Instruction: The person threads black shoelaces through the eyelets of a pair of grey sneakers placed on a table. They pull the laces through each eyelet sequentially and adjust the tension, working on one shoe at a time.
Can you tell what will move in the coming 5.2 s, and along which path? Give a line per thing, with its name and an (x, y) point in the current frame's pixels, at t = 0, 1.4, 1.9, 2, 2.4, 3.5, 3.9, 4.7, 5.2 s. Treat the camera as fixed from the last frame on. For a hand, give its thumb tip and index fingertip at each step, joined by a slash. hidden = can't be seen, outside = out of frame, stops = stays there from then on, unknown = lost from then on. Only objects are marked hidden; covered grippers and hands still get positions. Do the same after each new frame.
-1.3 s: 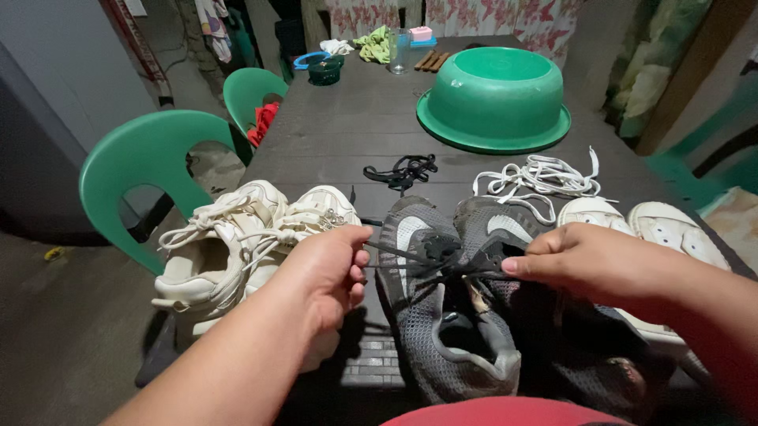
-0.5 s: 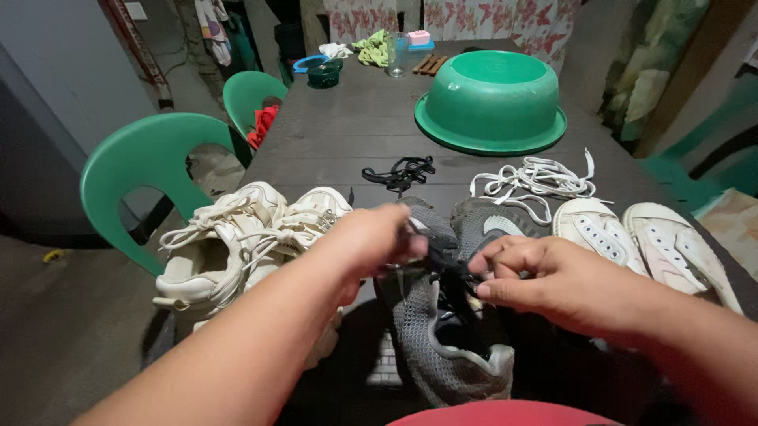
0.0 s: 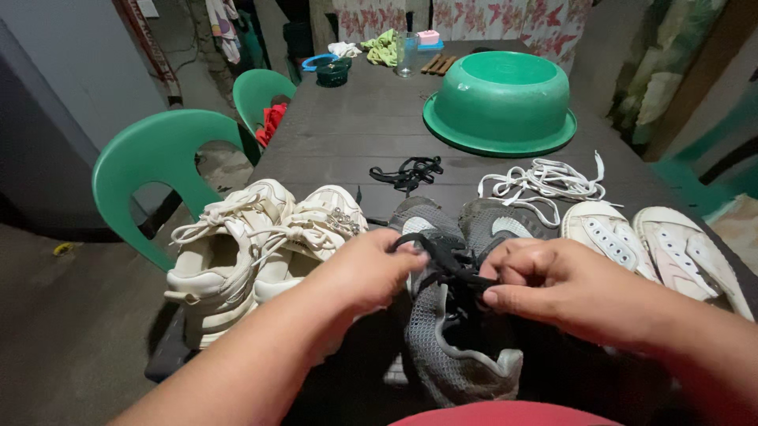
black shoelace: (448, 263) (446, 264) (444, 274) (444, 273) (447, 269) (465, 247) (460, 259) (453, 255) (453, 269)
left hand: (426, 260)/(423, 264) (375, 213)/(370, 231) (373, 234)/(374, 246) (372, 233)/(371, 244) (372, 219)/(369, 232) (465, 236)/(471, 242) (459, 229)/(469, 228) (461, 229)/(462, 243) (394, 225)/(401, 250)
right hand: (499, 300)/(540, 305) (517, 278)/(549, 305) (530, 306)/(582, 311) (534, 302)/(587, 312) (529, 276)/(561, 312) (470, 238)/(469, 218) (477, 225)/(466, 228) (461, 237)/(484, 240) (536, 330)/(563, 339)

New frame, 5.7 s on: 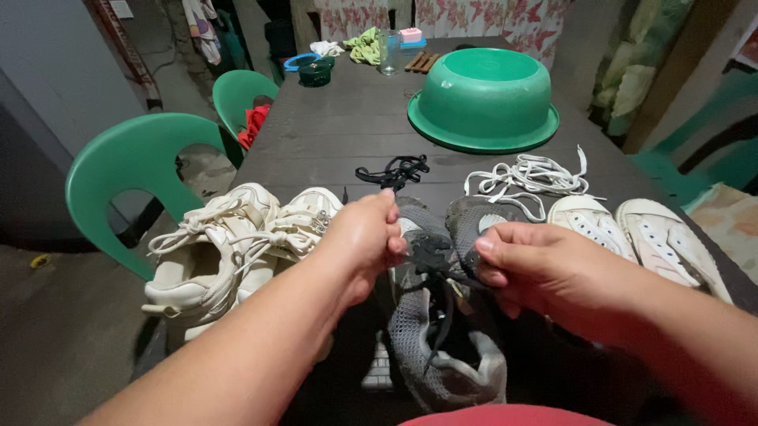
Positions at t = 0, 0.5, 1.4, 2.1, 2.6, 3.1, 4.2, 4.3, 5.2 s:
grey mesh sneaker: (436, 308) (443, 300) (391, 318) (387, 287) (401, 242) (380, 289) (397, 301) stops
black shoelace: (434, 263) (436, 269) (392, 265) (453, 288) stops
black shoelace: (394, 173) (394, 173) (394, 173) (394, 173) (394, 173) (430, 168) (482, 209) (484, 211) (707, 269)
left hand: (393, 190)/(396, 212) (439, 309)/(410, 237) (367, 296)/(377, 260) (427, 314)/(401, 309) (429, 279)/(408, 282) (494, 320)/(462, 270) (510, 242)/(495, 232) (519, 244)/(508, 265) (649, 260)/(625, 262)
right hand: (483, 243)/(492, 266) (462, 311)/(452, 265) (427, 296)/(429, 288) (425, 319)/(426, 274) (454, 252)/(451, 251) (456, 186)/(446, 181) (495, 225)/(487, 230) (522, 228)/(518, 234) (663, 186)/(622, 192)

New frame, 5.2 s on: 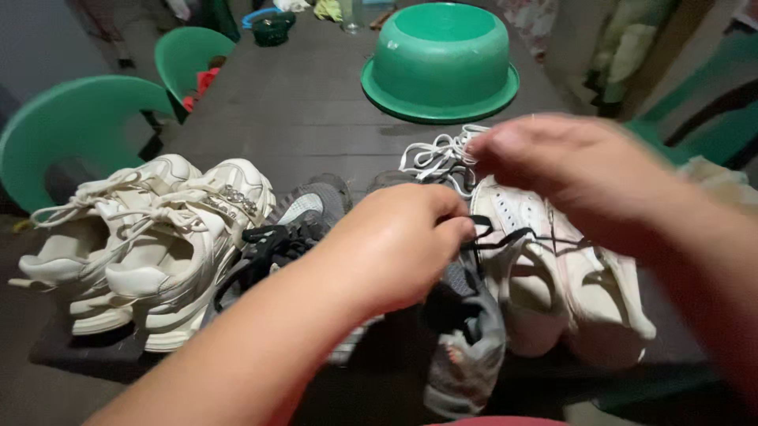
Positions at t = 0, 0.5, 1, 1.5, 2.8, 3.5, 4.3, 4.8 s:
grey mesh sneaker: (456, 308) (456, 308) (456, 308) (456, 308) (413, 288) stops
black shoelace: (509, 237) (541, 228) (553, 200) (532, 185) (472, 179) (477, 175) (474, 174) (326, 236)
left hand: (466, 226)/(462, 227) (440, 228)/(434, 253) (440, 221)/(419, 224) (449, 230)/(447, 253) (364, 234)/(355, 245) (360, 238)/(371, 240) (330, 231)/(333, 232) (143, 229)/(144, 230)
right hand: (519, 145)/(492, 152) (509, 180)/(513, 195) (512, 146)/(519, 167) (503, 136)/(513, 148) (384, 225)/(387, 227) (379, 234)/(385, 232) (381, 242)/(381, 227) (386, 232)/(385, 220)

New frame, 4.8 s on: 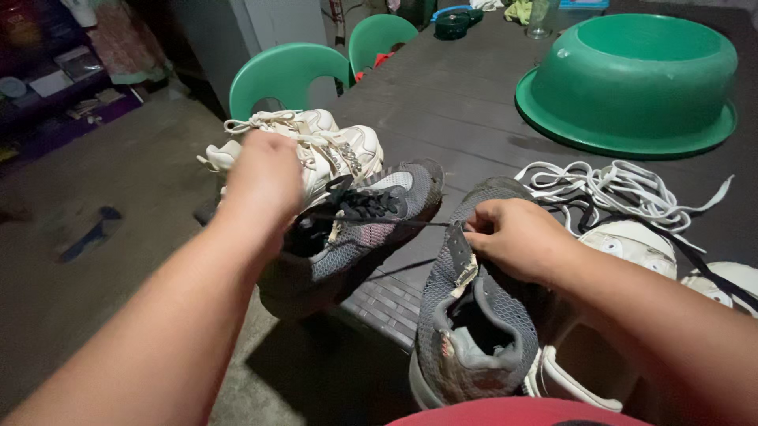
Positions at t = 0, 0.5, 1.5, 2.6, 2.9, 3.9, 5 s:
grey mesh sneaker: (474, 302) (477, 308) (484, 299) (487, 310) (487, 310) (487, 310) (471, 302)
black shoelace: (415, 222) (443, 228) (429, 196) (605, 198) (548, 156) (481, 177) (457, 227)
left hand: (284, 153)/(285, 155) (432, 205)/(431, 196) (375, 137)/(374, 146) (475, 179)/(467, 144) (521, 160)/(517, 179) (420, 170)/(417, 197) (445, 221)/(442, 228)
right hand: (466, 237)/(472, 227) (462, 213)/(478, 237) (477, 221)/(478, 241) (616, 143)/(620, 178) (581, 142)/(590, 177) (558, 169)/(565, 203) (479, 221)/(494, 221)

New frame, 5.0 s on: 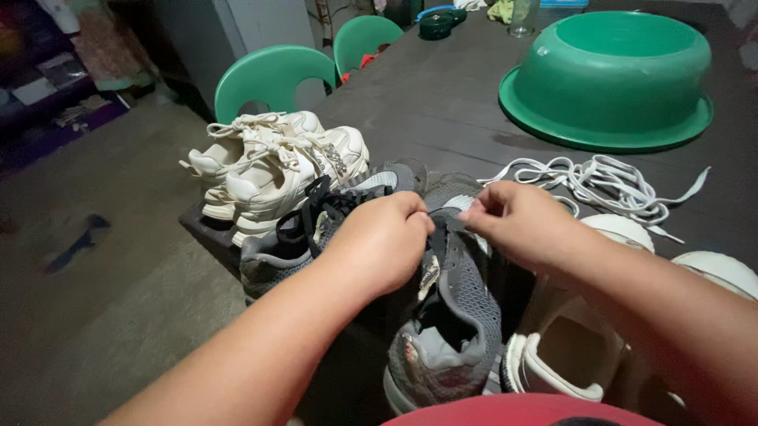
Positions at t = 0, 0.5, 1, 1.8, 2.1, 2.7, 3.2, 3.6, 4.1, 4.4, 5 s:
grey mesh sneaker: (448, 296) (449, 299) (451, 298) (456, 294) (455, 293) (456, 295) (456, 295) (464, 300) (461, 299) (461, 299) (454, 289)
black shoelace: (436, 222) (446, 217) (459, 224) (461, 222) (506, 200) (456, 212) (485, 218) (502, 171) (544, 198) (508, 220) (479, 214)
left hand: (424, 217)/(422, 223) (431, 219)/(428, 221) (439, 239)/(441, 234) (456, 237)/(447, 232) (452, 244)/(442, 223) (436, 194)/(432, 169) (417, 158)/(413, 174) (524, 11)/(518, 47) (425, 204)/(430, 181) (444, 224)/(429, 215) (392, 194)/(384, 188)
right hand: (459, 216)/(475, 216) (462, 235)/(473, 231) (484, 235)/(466, 226) (468, 218)/(471, 223) (598, 167)/(580, 174) (491, 222)/(489, 222) (684, 61)/(680, 104) (510, 233)/(513, 212) (720, 73)/(708, 93) (687, 103)/(693, 104) (578, 196)/(575, 202)

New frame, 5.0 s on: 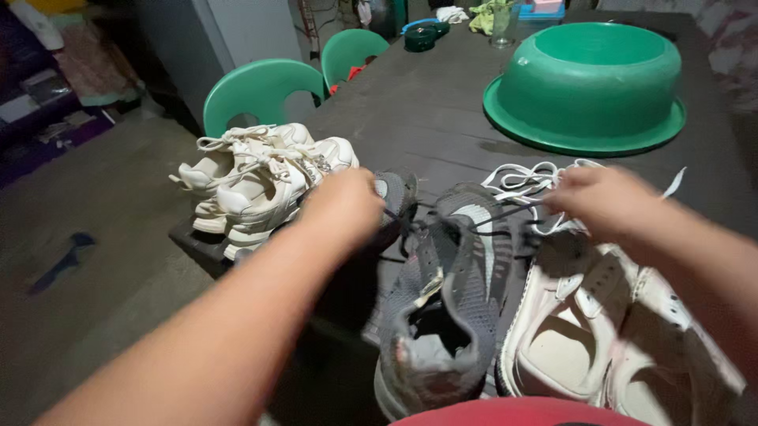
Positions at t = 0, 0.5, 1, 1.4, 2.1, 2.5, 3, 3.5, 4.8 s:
black shoelace: (462, 221) (438, 220) (448, 211) (485, 208) (456, 205) (457, 176) (459, 200) (491, 233) (438, 227)
left hand: (376, 205)/(369, 199) (394, 211)/(410, 189) (379, 209)/(373, 207) (406, 183)/(386, 190) (281, 77)/(283, 119) (102, 49)/(96, 130) (28, 11)/(60, 77) (431, 147)/(428, 113) (430, 237)/(437, 241)
right hand: (555, 200)/(553, 206) (479, 203)/(472, 182) (504, 207)/(525, 224) (497, 166)/(491, 167) (536, 160)/(537, 183) (540, 187)/(543, 206) (534, 195)/(538, 213) (558, 60)/(525, 103) (494, 107)/(403, 166)

